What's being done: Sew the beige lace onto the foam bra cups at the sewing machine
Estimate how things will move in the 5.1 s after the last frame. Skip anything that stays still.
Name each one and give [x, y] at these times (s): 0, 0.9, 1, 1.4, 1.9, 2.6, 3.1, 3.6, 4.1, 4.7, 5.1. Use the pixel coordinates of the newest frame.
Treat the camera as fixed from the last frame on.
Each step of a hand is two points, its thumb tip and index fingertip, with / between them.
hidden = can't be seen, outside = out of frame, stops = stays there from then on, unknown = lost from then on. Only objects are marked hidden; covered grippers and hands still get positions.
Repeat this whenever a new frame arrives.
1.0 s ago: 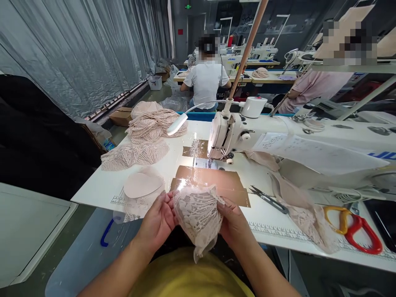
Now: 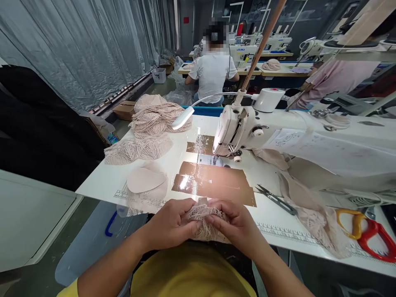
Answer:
beige lace-covered foam bra cup: [206, 221] [208, 208] [210, 207] [202, 190] [195, 163] [197, 164] [198, 162] [197, 158] [200, 193] [204, 190] [200, 179]
left hand: [199, 223]/[194, 225] [210, 192]/[210, 200] [211, 191]/[211, 198] [193, 167]/[191, 172] [217, 171]/[215, 176] [213, 169]/[216, 167] [210, 166]/[215, 163] [199, 167]/[208, 163] [205, 180]/[211, 175] [210, 173]/[217, 167] [203, 170]/[215, 167]
right hand: [206, 216]/[206, 219] [211, 191]/[212, 193] [213, 189]/[213, 194] [224, 177]/[220, 178] [227, 173]/[217, 172] [224, 176]/[214, 168] [226, 178]/[213, 168] [226, 177]/[214, 171] [223, 177]/[213, 174] [225, 176]/[216, 172] [226, 175]/[216, 171]

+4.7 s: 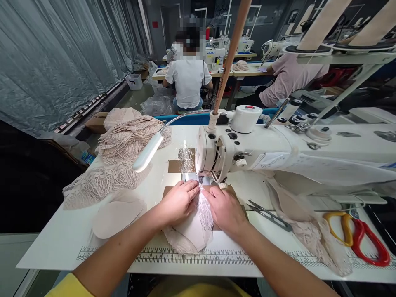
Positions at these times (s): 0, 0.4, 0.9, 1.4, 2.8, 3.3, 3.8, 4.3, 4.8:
beige lace-covered foam bra cup: [192, 221] [186, 207] [183, 204] [183, 204] [181, 202] [178, 186] [176, 181] [176, 179] [184, 205]
left hand: [195, 199]/[203, 189] [187, 196]/[200, 189] [192, 202]/[192, 206] [193, 212]/[201, 210] [192, 209]/[201, 197] [189, 193]/[200, 184] [189, 189]/[201, 185] [189, 186]/[200, 179] [190, 190]/[194, 188]
right hand: [212, 198]/[203, 194] [213, 197]/[202, 192] [220, 204]/[209, 202] [222, 221]/[206, 214] [225, 219]/[207, 214] [215, 203]/[203, 198] [216, 197]/[200, 185] [212, 194]/[200, 186] [212, 195]/[201, 192]

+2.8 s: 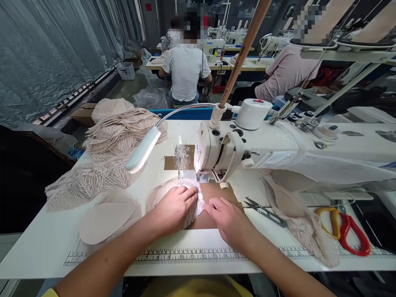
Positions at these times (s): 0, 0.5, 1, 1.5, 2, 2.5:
beige lace-covered foam bra cup: [178, 200] [175, 184] [173, 179] [172, 177] [182, 204] [181, 200]
left hand: [190, 208]/[199, 195] [187, 191]/[197, 181] [187, 187]/[199, 183] [186, 184]/[198, 177] [188, 189]/[192, 186] [188, 190]/[190, 174]
right hand: [223, 217]/[205, 212] [214, 201]/[200, 196] [214, 194]/[198, 183] [210, 192]/[198, 183] [210, 193]/[199, 190] [208, 196]/[199, 194]

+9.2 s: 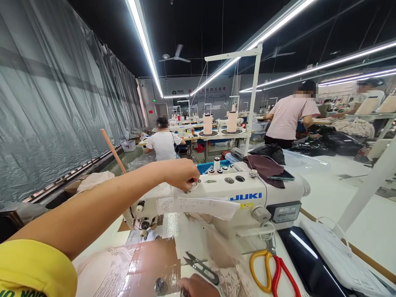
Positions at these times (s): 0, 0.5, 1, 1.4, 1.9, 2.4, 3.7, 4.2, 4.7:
empty metal bobbin: hidden hidden hidden [184, 282] [201, 205] hidden hidden hidden hidden
bobbin wound with pale thread: [192, 182] [193, 183] hidden hidden hidden hidden [127, 272] hidden hidden
black thread snips: [202, 268] [202, 268] [202, 268] [202, 268] [202, 268] [202, 268] [202, 268] [188, 258] [179, 273]
left hand: [188, 181]/[188, 186] [190, 182]/[192, 185] [191, 182]/[193, 186] [191, 185]/[193, 187] [181, 180]/[178, 185] [130, 281]/[120, 293] [122, 291]/[126, 280] outside outside

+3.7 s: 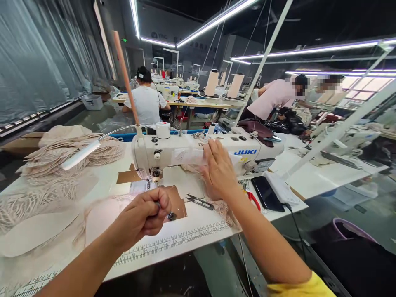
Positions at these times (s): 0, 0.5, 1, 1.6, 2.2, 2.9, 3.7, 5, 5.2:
metal bobbin case: [171, 216] [171, 216] [171, 216] [171, 216] [171, 216] [157, 229] [160, 240] [152, 238] [154, 231]
bobbin wound with pale thread: [158, 205] hidden hidden hidden [253, 210] [208, 215] hidden hidden hidden
black thread snips: [200, 202] [192, 198] [196, 204] [198, 209] stops
left hand: [158, 217]/[160, 209] [165, 245]/[168, 242] [165, 242]/[169, 243] [164, 227]/[170, 212] [165, 218]/[176, 211] [164, 232]/[167, 233] [156, 235]/[160, 231] [148, 228]/[153, 229] [148, 232]/[153, 223]
right hand: [199, 167]/[201, 150] [201, 205]/[191, 196] [197, 205]/[191, 201] [163, 237]/[160, 230] [252, 218]/[245, 209] [208, 217]/[207, 214] [171, 234]/[169, 222] [165, 259]/[156, 258] [165, 259]/[155, 257]

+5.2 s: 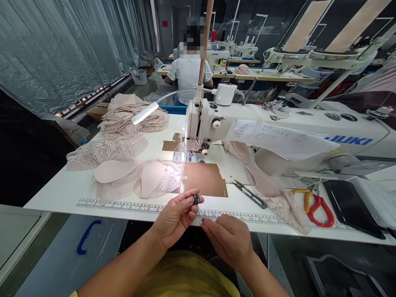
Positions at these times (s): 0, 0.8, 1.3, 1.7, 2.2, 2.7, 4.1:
metal bobbin case: [196, 199] [209, 232] [206, 272] [198, 279] [199, 290] [192, 268] [189, 243]
black thread snips: [251, 195] [251, 195] [239, 184] [237, 184] [210, 231] [235, 187] [239, 195]
left hand: [195, 198]/[197, 191] [208, 230]/[212, 227] [202, 280]/[213, 267] [195, 286]/[205, 273] [197, 296]/[209, 289] [189, 276]/[201, 264] [188, 246]/[195, 238]
right hand: [209, 226]/[200, 221] [216, 197]/[216, 204] [234, 187]/[230, 177] [244, 190]/[239, 186] [218, 234]/[212, 222] [229, 198]/[229, 187] [193, 251]/[191, 247]

